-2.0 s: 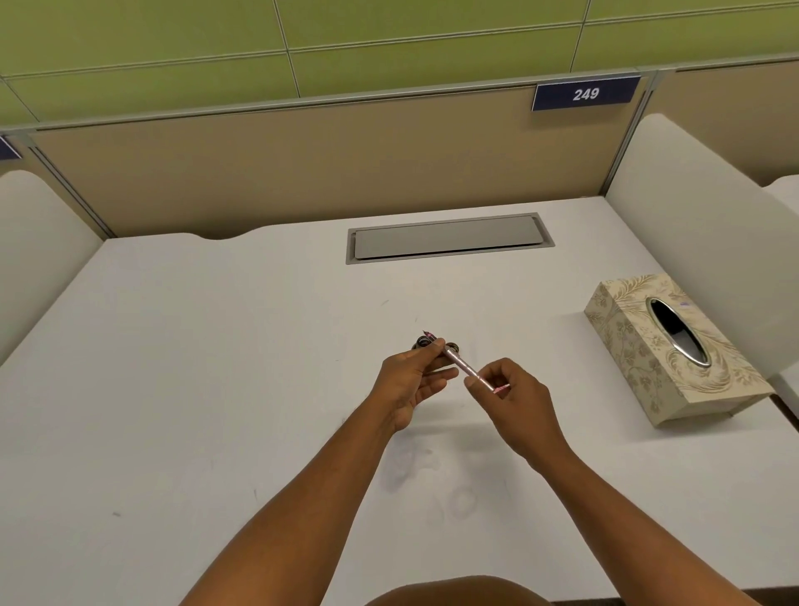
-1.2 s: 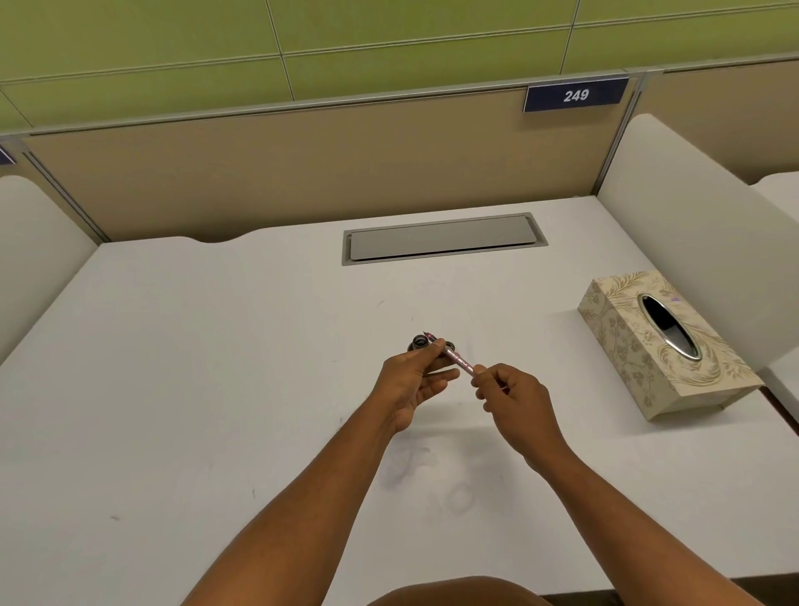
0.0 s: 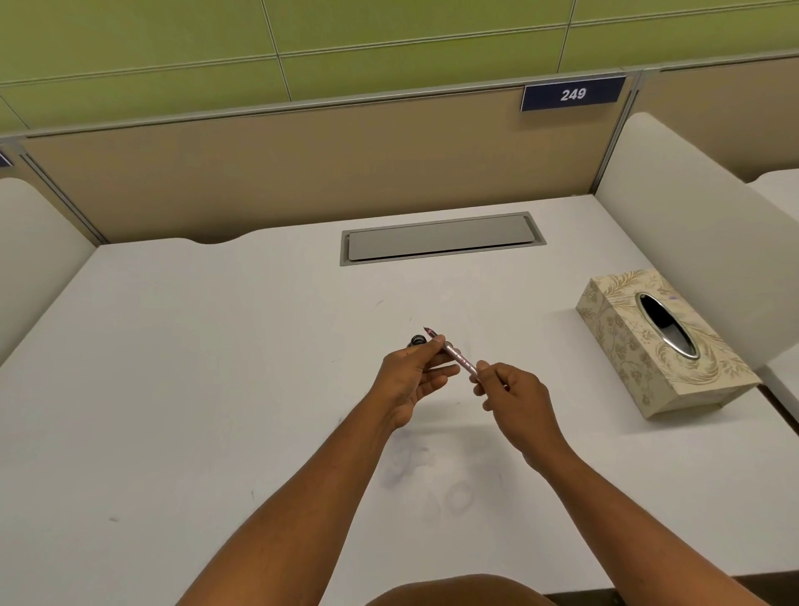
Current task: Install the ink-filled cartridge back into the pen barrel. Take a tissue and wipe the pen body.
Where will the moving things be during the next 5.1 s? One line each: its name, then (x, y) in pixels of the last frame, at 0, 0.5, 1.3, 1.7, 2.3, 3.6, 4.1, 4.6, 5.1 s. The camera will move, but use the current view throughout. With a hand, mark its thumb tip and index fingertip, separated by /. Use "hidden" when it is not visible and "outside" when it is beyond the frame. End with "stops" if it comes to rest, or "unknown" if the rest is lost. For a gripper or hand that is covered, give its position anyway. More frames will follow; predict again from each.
silver pen with pink tip: (457, 357) (458, 358) (464, 356) (467, 353) (467, 353) (505, 352) (531, 349) (537, 342) (550, 335)
left hand: (443, 338)/(452, 347) (442, 338)/(452, 347) (453, 339)/(460, 349) (457, 336)/(465, 346) (459, 336)/(468, 345) (499, 340)/(506, 350) (527, 336)/(534, 346) (533, 331)/(539, 342) (545, 322)/(552, 332)
right hand: (478, 362)/(471, 379) (465, 372)/(475, 372) (473, 363)/(475, 368) (487, 360)/(477, 379) (484, 360)/(474, 381) (604, 324)/(600, 334) (676, 319)/(683, 336) (675, 330)/(675, 332) (668, 330)/(665, 336)

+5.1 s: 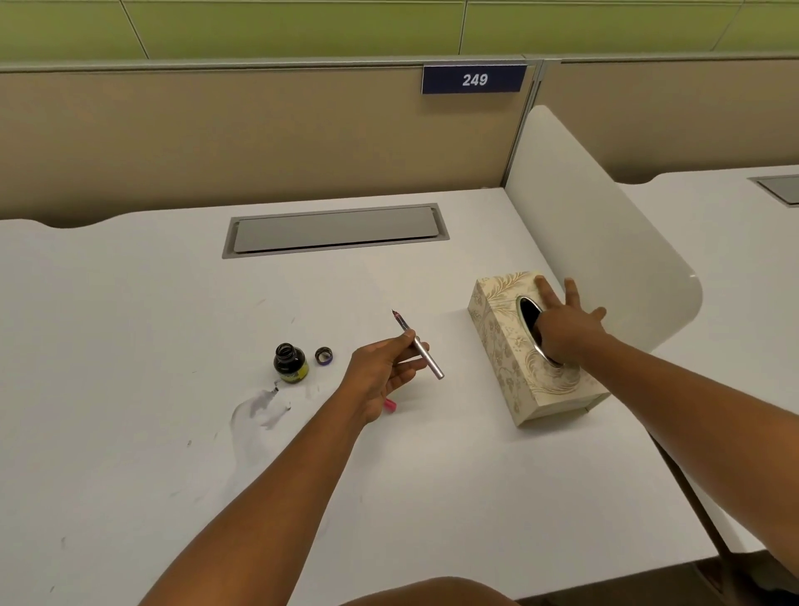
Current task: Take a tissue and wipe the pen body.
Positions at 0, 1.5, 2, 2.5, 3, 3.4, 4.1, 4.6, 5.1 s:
silver pen with pink tip: (418, 345) (408, 346) (403, 346) (397, 345) (357, 330) (341, 333) (306, 366) (279, 376) (268, 389)
white tissue: hidden (541, 337) (547, 327) (460, 284) (375, 314) (357, 340) (308, 313) (287, 327) (284, 346)
left hand: (413, 332)/(422, 342) (407, 335)/(411, 345) (402, 334)/(407, 344) (395, 332)/(403, 341) (351, 317)/(362, 318) (333, 320)/(349, 324) (307, 347)/(319, 358) (282, 352)/(294, 367) (272, 370)/(284, 382)
right hand: (545, 335)/(544, 340) (542, 337)/(545, 336) (546, 305)/(552, 310) (489, 260)/(478, 249) (411, 299)/(399, 301) (354, 344)/(352, 327) (319, 304)/(312, 301) (298, 327)/(281, 320) (294, 343)/(282, 338)

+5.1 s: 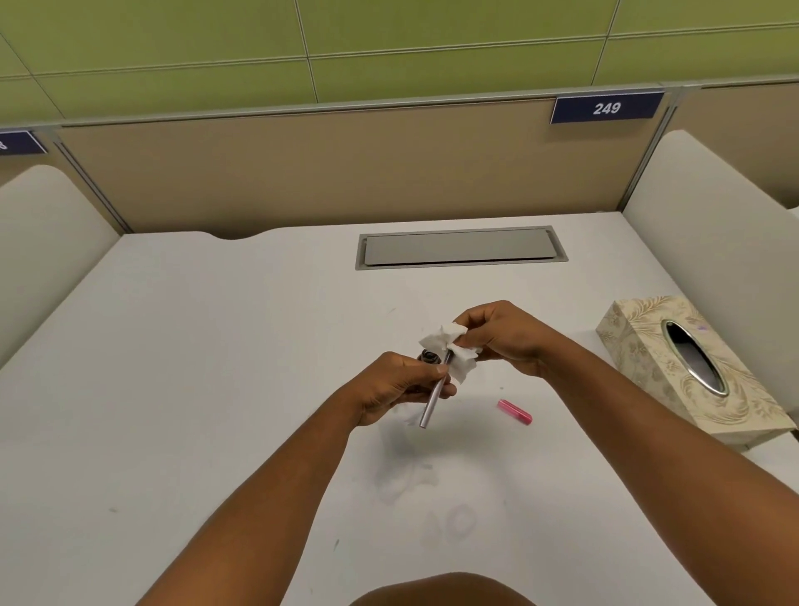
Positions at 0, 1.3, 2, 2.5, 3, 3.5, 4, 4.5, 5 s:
silver pen with pink tip: (438, 385) (424, 390) (417, 403) (414, 400) (413, 395) (417, 402) (433, 408) (446, 419) (445, 407)
white tissue: (449, 347) (431, 345) (435, 360) (433, 356) (445, 345) (430, 355) (444, 349) (443, 346) (429, 358)
left hand: (445, 367)/(451, 380) (430, 369)/(437, 381) (428, 385)/(429, 400) (424, 382)/(431, 396) (419, 380)/(429, 393) (423, 379)/(433, 394) (438, 393)/(445, 400) (451, 410)/(455, 410) (447, 390)/(449, 396)
right hand: (458, 346)/(448, 340) (433, 345)/(423, 347) (433, 358)/(445, 369) (435, 351)/(434, 361) (445, 339)/(440, 347) (430, 356)/(423, 358) (446, 354)/(441, 355) (448, 342)/(448, 349) (432, 360)/(438, 369)

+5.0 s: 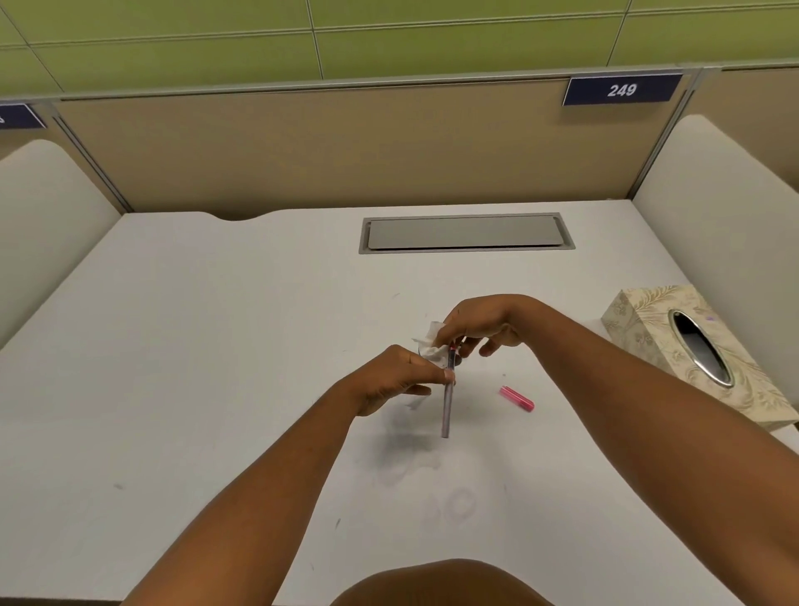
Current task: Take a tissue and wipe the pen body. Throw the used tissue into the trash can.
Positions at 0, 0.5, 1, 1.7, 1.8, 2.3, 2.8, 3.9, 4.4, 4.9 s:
silver pen with pink tip: (448, 392) (447, 379) (467, 373) (503, 420) (505, 421) (509, 423) (508, 423) hidden (437, 414) hidden
white tissue: (433, 342) (469, 363) (469, 363) (469, 363) (469, 363) (469, 363) (469, 363) (368, 350) (143, 423) outside
left hand: (451, 375)/(452, 381) (446, 365)/(448, 369) (466, 360)/(472, 366) (480, 376)/(486, 377) (480, 379)/(487, 380) (479, 391)/(484, 391) (477, 391)/(484, 394) (378, 384)/(387, 381) (128, 443)/(135, 434) outside
right hand: (436, 345)/(441, 355) (458, 314)/(457, 333) (457, 380)/(468, 391) (495, 427)/(503, 436) (497, 426)/(505, 436) (499, 422)/(517, 433) (501, 405)/(515, 414) (397, 352)/(390, 357) (194, 405)/(195, 414) outside

